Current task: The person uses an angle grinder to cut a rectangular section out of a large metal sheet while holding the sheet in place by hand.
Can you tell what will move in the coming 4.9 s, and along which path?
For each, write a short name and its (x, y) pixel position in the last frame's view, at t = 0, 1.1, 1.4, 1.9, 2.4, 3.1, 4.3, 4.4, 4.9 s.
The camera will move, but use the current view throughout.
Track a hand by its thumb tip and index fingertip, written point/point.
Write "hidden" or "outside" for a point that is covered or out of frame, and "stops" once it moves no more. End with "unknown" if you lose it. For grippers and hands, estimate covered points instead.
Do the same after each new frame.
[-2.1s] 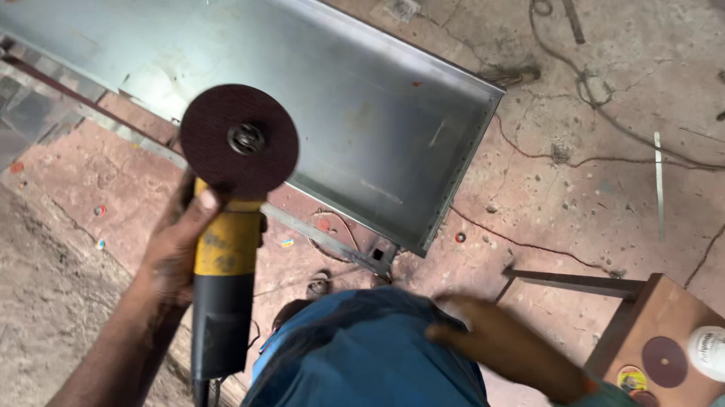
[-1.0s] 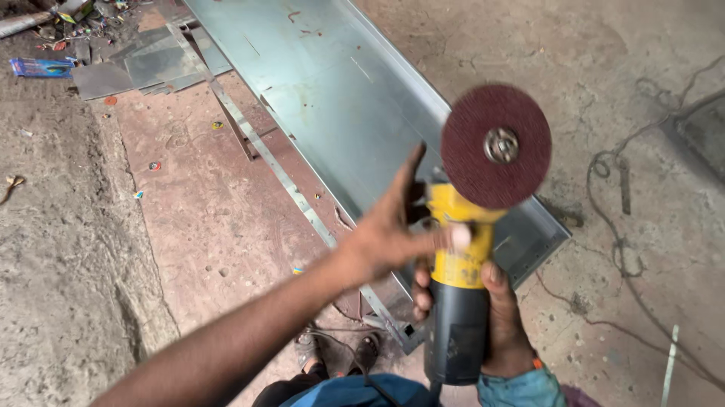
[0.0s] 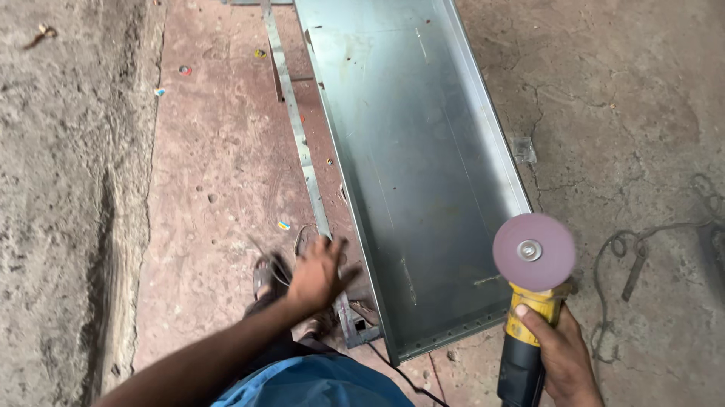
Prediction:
yellow and black angle grinder: (531, 317) (453, 294) (445, 303) (439, 302) (437, 300) (434, 295) (432, 293) (432, 292) (430, 285)
left hand: (360, 272)/(343, 239) (350, 216)/(302, 191) (349, 216)/(297, 197) stops
right hand: (519, 310)/(520, 296) (439, 299)/(450, 280) (431, 312)/(444, 296) (425, 310)/(440, 297) (423, 311)/(440, 303) (420, 306)/(436, 296) (418, 305)/(437, 295) (418, 303)/(436, 293) (415, 298)/(433, 288)

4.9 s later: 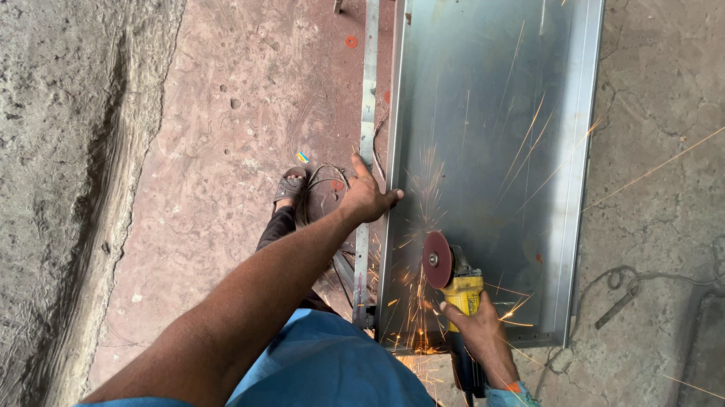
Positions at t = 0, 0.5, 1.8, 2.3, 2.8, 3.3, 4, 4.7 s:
yellow and black angle grinder: (462, 297) (461, 295) (461, 289) (461, 284) (462, 282) (462, 277) (462, 272) (461, 271)
right hand: (443, 306)/(463, 299) (443, 304)/(462, 296) (443, 297)/(462, 289) (442, 291)/(461, 282) (443, 289)/(459, 282) (444, 286)/(462, 277) (445, 279)/(463, 272) (443, 278)/(459, 269)

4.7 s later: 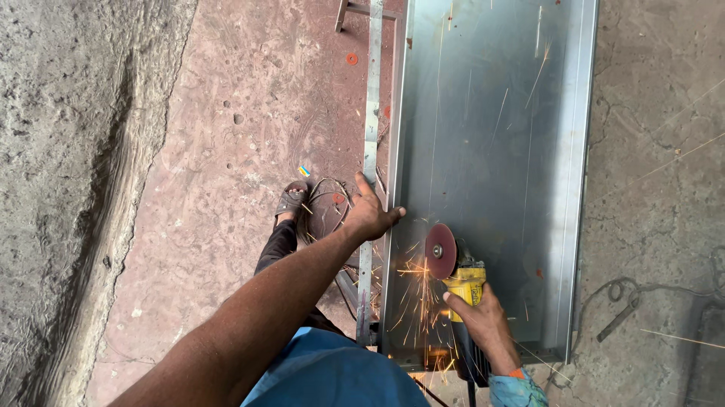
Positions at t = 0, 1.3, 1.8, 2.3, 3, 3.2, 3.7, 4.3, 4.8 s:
yellow and black angle grinder: (464, 288) (463, 283) (465, 279) (464, 276) (462, 278) (462, 278) (464, 275) (465, 268) (465, 267)
right hand: (447, 296)/(462, 286) (446, 291)/(465, 285) (448, 286)/(465, 279) (448, 284)/(466, 276) (447, 285)/(466, 280) (446, 285)/(464, 278) (446, 284)/(464, 274) (448, 276)/(465, 267) (448, 275)/(465, 266)

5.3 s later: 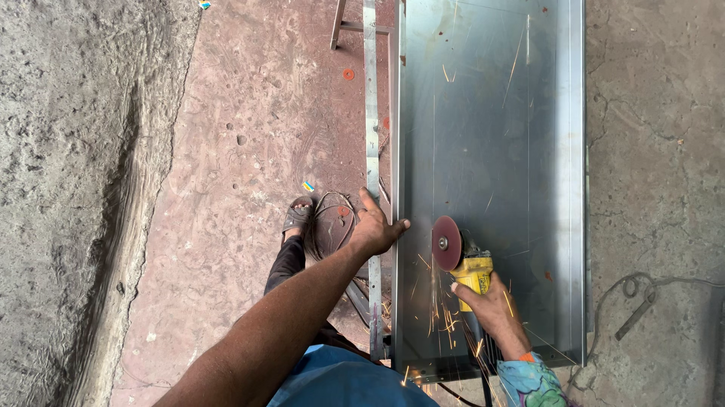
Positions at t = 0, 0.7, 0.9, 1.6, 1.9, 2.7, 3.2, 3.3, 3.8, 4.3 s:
yellow and black angle grinder: (472, 277) (474, 270) (473, 271) (472, 272) (473, 271) (472, 270) (473, 265) stops
right hand: (456, 288)/(473, 277) (456, 280)/(474, 271) (456, 280)/(474, 271) (455, 282)/(473, 273) (455, 281)/(474, 272) (455, 279)/(473, 271) (455, 274)/(474, 266) stops

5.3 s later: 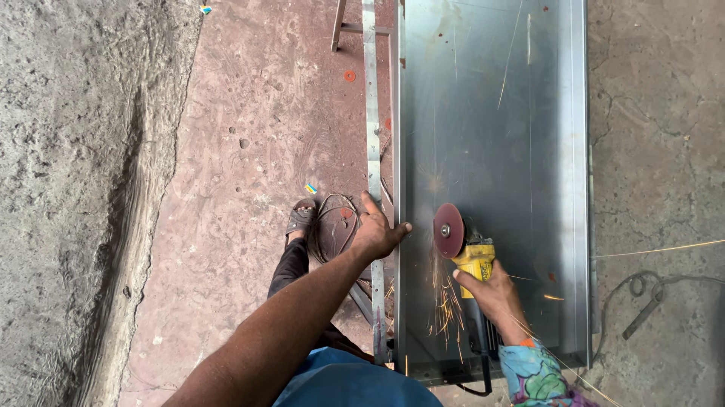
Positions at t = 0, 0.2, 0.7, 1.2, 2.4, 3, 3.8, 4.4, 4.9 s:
yellow and black angle grinder: (475, 265) (475, 265) (475, 264) (476, 260) (476, 254) (519, 316) outside (501, 306) (542, 291)
large metal sheet with folded edges: (491, 66) (491, 66) (491, 66) (491, 66) (491, 66) (505, 67) (505, 59) (477, 9) (477, 9)
left hand: (408, 225)/(359, 194) (409, 225)/(359, 194) (408, 226)/(359, 194) (409, 225)/(360, 193) (407, 225)/(358, 193) (406, 224)/(357, 193) (389, 220)/(361, 202) (304, 240)/(299, 229) (309, 163)/(304, 143)
right hand: (457, 273)/(475, 265) (457, 275)/(477, 266) (457, 274)/(476, 264) (458, 270)/(476, 259) (459, 263)/(475, 253) (519, 310)/(507, 300) outside/(522, 387) (529, 311)/(494, 272) (575, 303)/(527, 260)

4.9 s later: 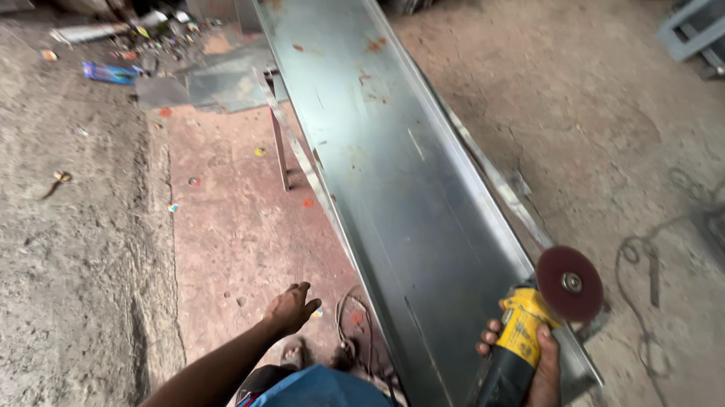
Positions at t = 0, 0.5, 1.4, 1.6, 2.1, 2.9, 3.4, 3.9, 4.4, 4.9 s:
yellow and black angle grinder: (523, 323) (531, 328) (512, 275) (507, 257) (502, 288) (458, 317) stops
left hand: (318, 302)/(306, 287) (338, 242)/(349, 228) (331, 231)/(351, 209) (339, 257)/(322, 241) (350, 230)/(331, 232) stops
right hand: (544, 323)/(504, 304) (545, 335)/(510, 313) (525, 271)/(498, 266) (523, 248)/(495, 248) (485, 293)/(499, 278) (445, 328)/(460, 313) (442, 331)/(459, 318) (440, 332)/(457, 320) (439, 331)/(454, 319) (438, 328)/(455, 315)

